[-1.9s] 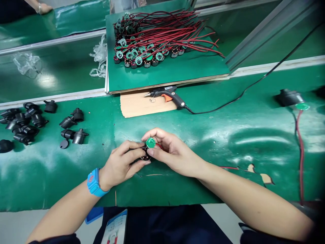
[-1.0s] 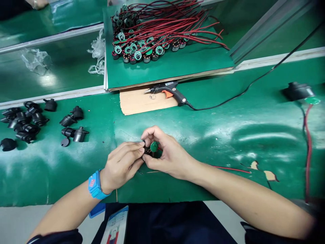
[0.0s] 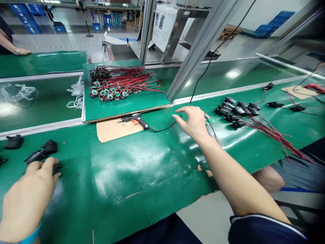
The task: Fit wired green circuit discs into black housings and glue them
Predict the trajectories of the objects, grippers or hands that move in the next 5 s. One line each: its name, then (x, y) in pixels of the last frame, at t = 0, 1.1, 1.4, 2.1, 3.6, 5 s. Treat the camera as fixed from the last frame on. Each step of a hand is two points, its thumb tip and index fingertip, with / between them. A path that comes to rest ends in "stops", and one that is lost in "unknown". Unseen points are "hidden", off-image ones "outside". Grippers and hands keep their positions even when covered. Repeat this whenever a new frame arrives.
black plastic housing: hidden (81, 159) (87, 166) (110, 175) (126, 178) (124, 179)
wired green circuit disc with coil: hidden (115, 100) (137, 148) (129, 174) (130, 167) (123, 167)
right hand: (174, 115)/(175, 113) (116, 102)/(117, 102) (139, 154)/(130, 147) (129, 173)/(127, 171) (134, 170)/(126, 167) (131, 163)/(126, 165)

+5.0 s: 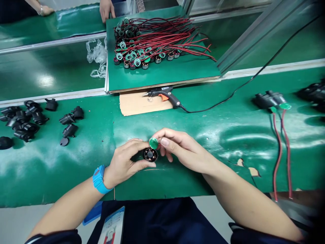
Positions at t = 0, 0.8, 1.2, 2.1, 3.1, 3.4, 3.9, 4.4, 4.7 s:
black plastic housing: (149, 155) (268, 108) (259, 110) stops
wired green circuit disc with coil: (153, 143) hidden hidden (255, 121) stops
black plastic housing: (78, 113) (82, 114) (105, 122) (107, 127) (127, 161) (124, 162) (120, 152) (119, 160) (119, 174)
wired green circuit disc with coil: hidden hidden hidden (120, 98) (158, 148) (159, 150) (158, 154) (154, 149) (153, 152)
left hand: (155, 167)/(151, 146) (89, 121)/(90, 112) (105, 125)/(107, 117) (105, 116)/(113, 114) (149, 168)/(136, 154) (146, 165)/(139, 161) (144, 162)/(137, 151) (142, 158)/(142, 149) (138, 161)/(141, 161)
right hand: (159, 141)/(151, 142) (252, 115)/(264, 108) (176, 76)/(173, 74) (119, 102)/(117, 100) (146, 149)/(146, 148) (144, 151)/(144, 149) (143, 152)/(142, 150) (144, 148)/(143, 148) (140, 152)/(141, 153)

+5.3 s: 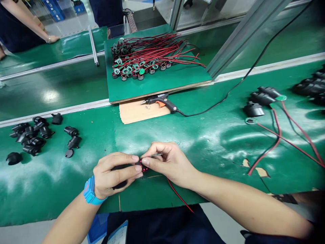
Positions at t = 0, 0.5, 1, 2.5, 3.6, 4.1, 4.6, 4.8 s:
black plastic housing: (122, 182) (119, 167) (122, 155) (143, 157) (148, 153) (170, 136) (256, 104) (251, 105)
wired green circuit disc with coil: (154, 158) (157, 157) (159, 152) (152, 144) (153, 151) (187, 137) (246, 117) (269, 110)
black plastic housing: (74, 142) (74, 142) (74, 142) (74, 142) (74, 142) (83, 139) (91, 136) (115, 134)
left hand: (139, 170)/(140, 171) (142, 171)/(138, 165) (141, 160)/(132, 151) (147, 165)/(150, 149) (143, 159)/(151, 148) (113, 141)/(100, 128) (97, 137)/(92, 132) (120, 137)/(115, 128)
right hand: (141, 163)/(144, 164) (143, 160)/(143, 159) (146, 154)/(146, 151) (154, 146)/(150, 146) (147, 160)/(145, 147) (178, 144)/(178, 135) (234, 102)/(242, 99) (177, 89)/(177, 87)

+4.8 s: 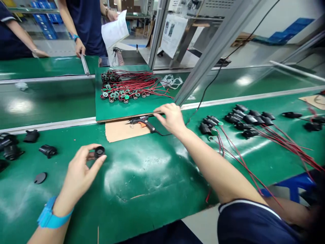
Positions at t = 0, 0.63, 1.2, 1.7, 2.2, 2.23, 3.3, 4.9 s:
black plastic housing: (99, 152) (85, 154) (81, 170) (95, 201) (114, 178) (114, 179) (126, 176) (200, 131)
wired green circuit disc with coil: hidden (125, 109) (122, 163) (135, 165) (151, 162) (150, 163) (137, 170) hidden
left hand: (104, 155)/(100, 146) (102, 149)/(101, 151) (106, 169)/(110, 161) (118, 183)/(116, 184) (128, 178)/(122, 174) (130, 180)/(124, 175) (132, 187)/(133, 169) (64, 149)/(64, 144)
right hand: (155, 114)/(154, 112) (120, 113)/(118, 110) (118, 170)/(104, 159) (122, 177)/(120, 167) (134, 165)/(134, 163) (133, 168)/(132, 166) (135, 174)/(126, 164) (198, 134)/(201, 131)

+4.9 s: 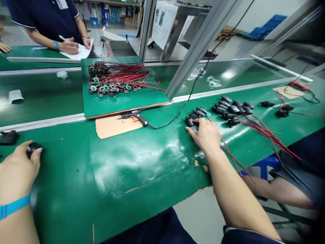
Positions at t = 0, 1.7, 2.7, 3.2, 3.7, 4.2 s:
black plastic housing: (190, 122) (172, 124) stops
black plastic housing: (34, 150) (100, 159) (116, 178) (120, 174) (120, 167) (121, 170)
wired green circuit disc with coil: hidden (162, 168) (126, 174) (131, 162) (128, 159) (129, 164)
left hand: (49, 150)/(49, 145) (105, 166)/(107, 151) (129, 186)/(128, 170) (124, 185)/(125, 168) (122, 176)/(125, 162) (123, 179)/(128, 164)
right hand: (188, 125)/(190, 122) (150, 167)/(132, 166) (125, 172)/(122, 171) (128, 166)/(124, 169) (131, 167)/(118, 160) (123, 174)/(116, 163)

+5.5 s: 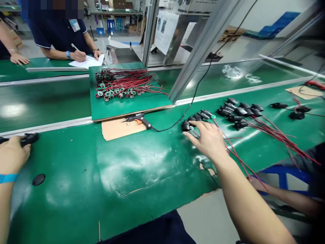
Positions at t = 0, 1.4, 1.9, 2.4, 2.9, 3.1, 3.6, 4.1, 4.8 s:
black plastic housing: (186, 126) hidden (177, 127) stops
black plastic housing: (29, 139) (99, 151) (125, 176) (125, 167) (126, 170) (129, 172) (127, 170) stops
wired green circuit disc with coil: hidden (120, 116) (145, 171) (148, 154) (138, 163) (135, 158) (134, 160) stops
left hand: (44, 140)/(25, 151) (101, 156)/(101, 147) (132, 185)/(132, 170) (125, 174)/(128, 158) (128, 176)/(130, 163) (129, 179)/(131, 164) (127, 176)/(129, 162) (127, 173)/(131, 163) (126, 174)/(131, 163)
right hand: (184, 131)/(187, 122) (116, 116)/(118, 115) (137, 169)/(134, 168) (139, 154)/(138, 155) (131, 165)/(128, 163) (133, 161)/(127, 158) (135, 163)/(124, 159) (126, 174)/(120, 159) (126, 171)/(120, 161)

